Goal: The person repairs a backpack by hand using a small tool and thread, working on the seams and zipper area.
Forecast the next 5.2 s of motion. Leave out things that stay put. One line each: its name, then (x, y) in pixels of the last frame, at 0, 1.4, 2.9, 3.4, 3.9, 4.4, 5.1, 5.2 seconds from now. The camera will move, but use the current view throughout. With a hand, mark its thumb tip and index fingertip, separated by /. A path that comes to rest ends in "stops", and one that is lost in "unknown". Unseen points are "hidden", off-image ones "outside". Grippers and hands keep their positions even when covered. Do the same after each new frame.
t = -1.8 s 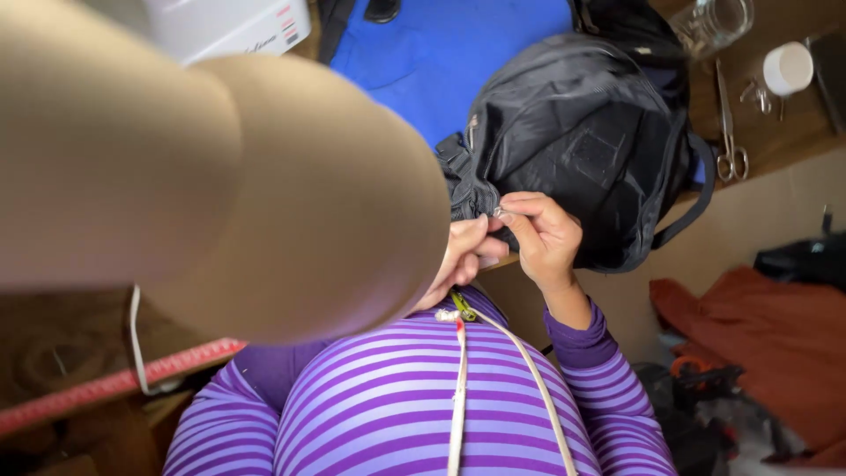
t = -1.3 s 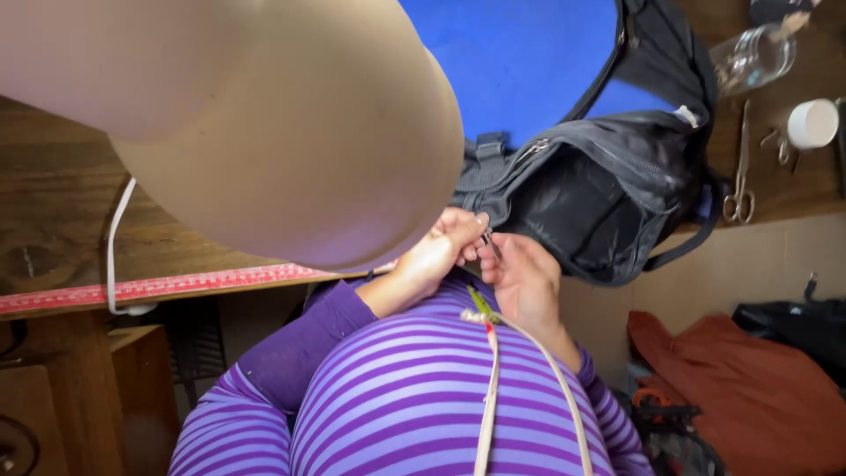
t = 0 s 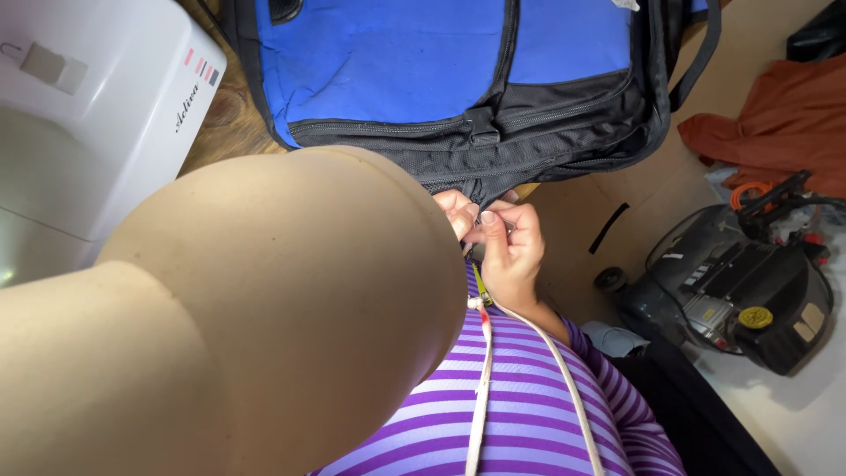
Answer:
blue and black backpack: (449, 79) (448, 81) (442, 89) (434, 86) (438, 91) (433, 91) (433, 100) (432, 101)
metal zipper slider: (480, 218) (484, 230) (476, 237) (471, 237) (472, 236) (471, 237) (470, 246) (469, 246)
left hand: (414, 251)/(418, 261) (402, 249)/(406, 264) (473, 227)/(470, 244) (466, 225)/(464, 242) (466, 222)/(470, 227) (471, 241)/(468, 240) (464, 229)/(469, 239) (466, 225)/(470, 231)
right hand: (490, 210)/(487, 215) (491, 232)/(500, 231) (483, 240)/(466, 252) (476, 245)/(464, 261) (490, 223)/(489, 229) (489, 227)/(485, 231) (453, 269)/(496, 249) (460, 256)/(481, 239)

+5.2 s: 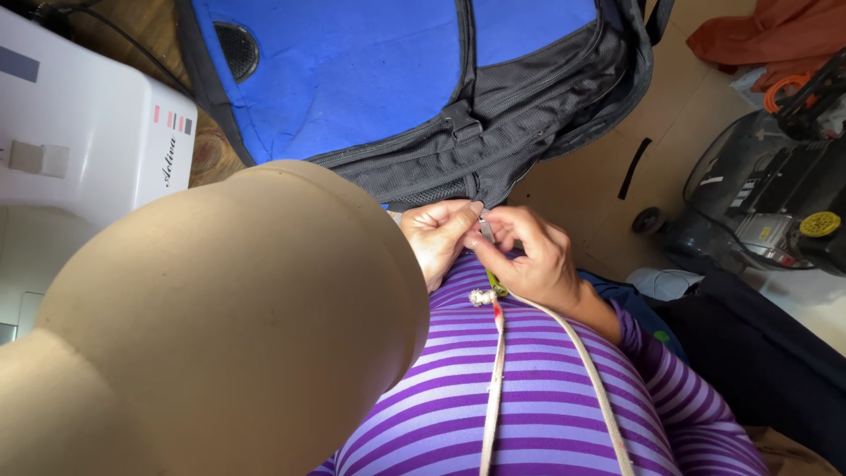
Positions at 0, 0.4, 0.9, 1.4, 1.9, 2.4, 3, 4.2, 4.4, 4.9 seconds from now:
blue and black backpack: (410, 90) (415, 86) (416, 89) (416, 85) (417, 80) (458, 48) (484, 92) (393, 39) (383, 47) (379, 44)
metal zipper slider: (484, 225) (483, 213) (490, 216) (487, 215) (493, 210) hidden hidden outside outside outside
left hand: (477, 204)/(482, 209) (481, 199)/(492, 223) (480, 202)/(483, 225) (475, 197)/(479, 229) (484, 203)/(489, 227) (438, 202)/(398, 178) (731, 229)/(682, 202) outside outside outside
right hand: (477, 238)/(493, 215) (489, 219)/(489, 209) (497, 212)/(502, 211) (493, 209)/(504, 209) (503, 200)/(514, 207) (596, 114)/(614, 129) outside outside outside outside

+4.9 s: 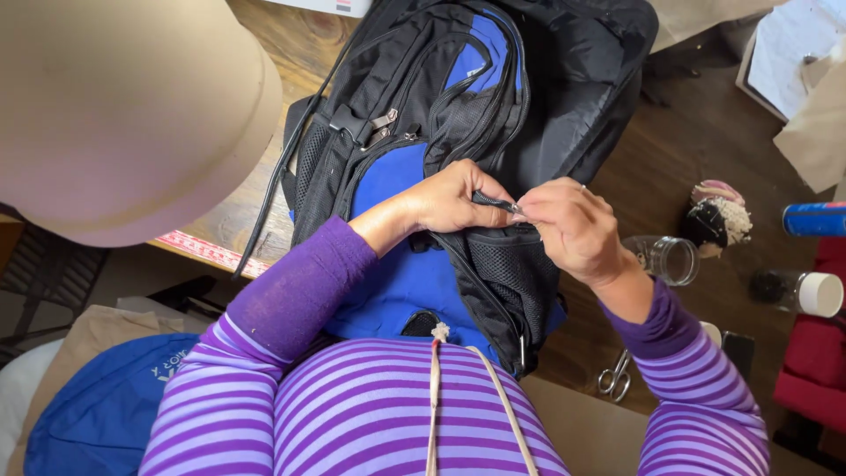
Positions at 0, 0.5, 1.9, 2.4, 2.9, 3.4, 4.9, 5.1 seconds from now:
blue and black backpack: (449, 165) (447, 162) (453, 167) (452, 165) (454, 161) (463, 165) (436, 142) (439, 145)
metal zipper slider: (517, 209) (504, 215) (549, 227) (525, 221) hidden hidden (451, 174) (463, 185)
left hand: (519, 225)/(525, 216) (514, 230)/(520, 215) (518, 228)/(519, 219) (513, 227)/(516, 220) (543, 219)/(532, 208) (556, 243)/(532, 247) (469, 207)/(456, 205) (473, 206)/(471, 200)
right hand: (517, 207)/(519, 209) (526, 218)/(535, 193) (536, 229)/(540, 228) (519, 231)/(523, 227) (535, 226)/(530, 236) (569, 245)/(551, 260) (510, 226)/(504, 217) (506, 228)/(509, 224)

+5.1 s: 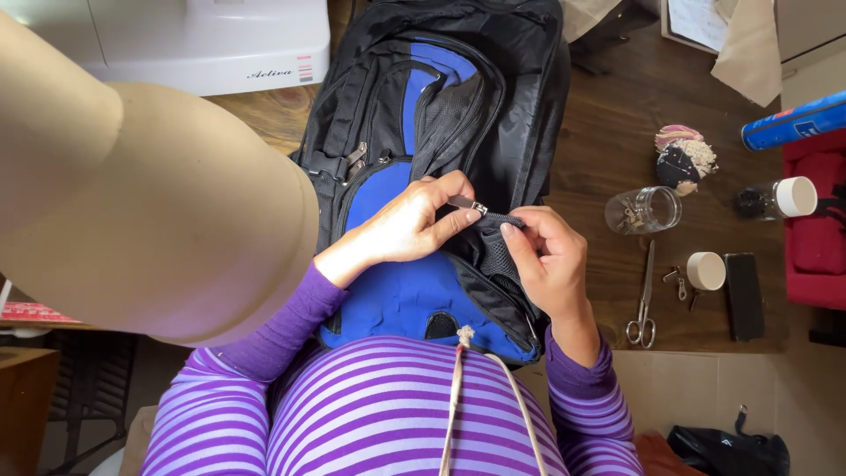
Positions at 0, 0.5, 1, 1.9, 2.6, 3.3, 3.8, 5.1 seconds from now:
metal zipper slider: (473, 206) (502, 211) (488, 245) (488, 245) (488, 245) hidden hidden hidden
left hand: (476, 215)/(471, 210) (493, 198)/(520, 159) (501, 199)/(487, 195) (523, 240)/(528, 224) (513, 237)/(522, 219) (507, 243)/(508, 231) (511, 258)/(507, 238) (520, 236)/(520, 225)
right hand: (508, 224)/(509, 220) (499, 209)/(508, 191) (520, 232)/(520, 232) (554, 205)/(548, 212) (541, 224)/(563, 208) (527, 242)/(550, 236) (532, 230)/(530, 218) (522, 220)/(541, 204)

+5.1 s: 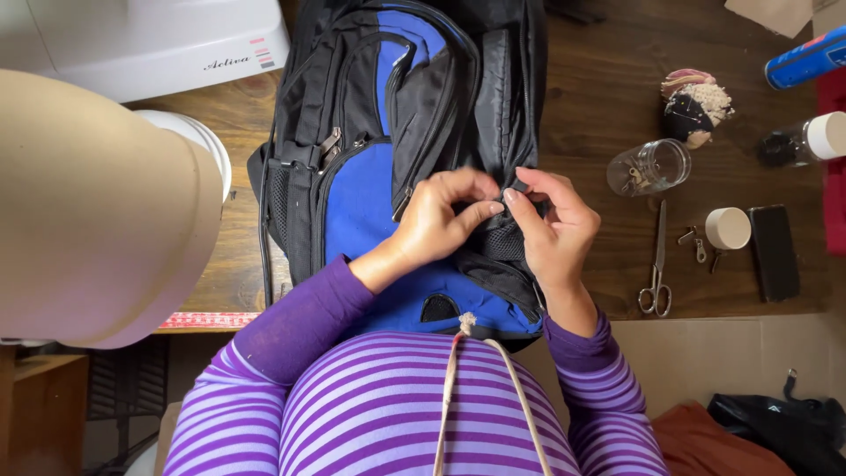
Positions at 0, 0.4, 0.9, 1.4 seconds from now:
left hand: (503, 209)/(502, 196) (489, 203)/(493, 207) (487, 194)/(484, 204) (499, 191)/(496, 206)
right hand: (504, 191)/(522, 171) (505, 191)/(514, 176) (494, 203)/(498, 192) (499, 208)/(498, 206)

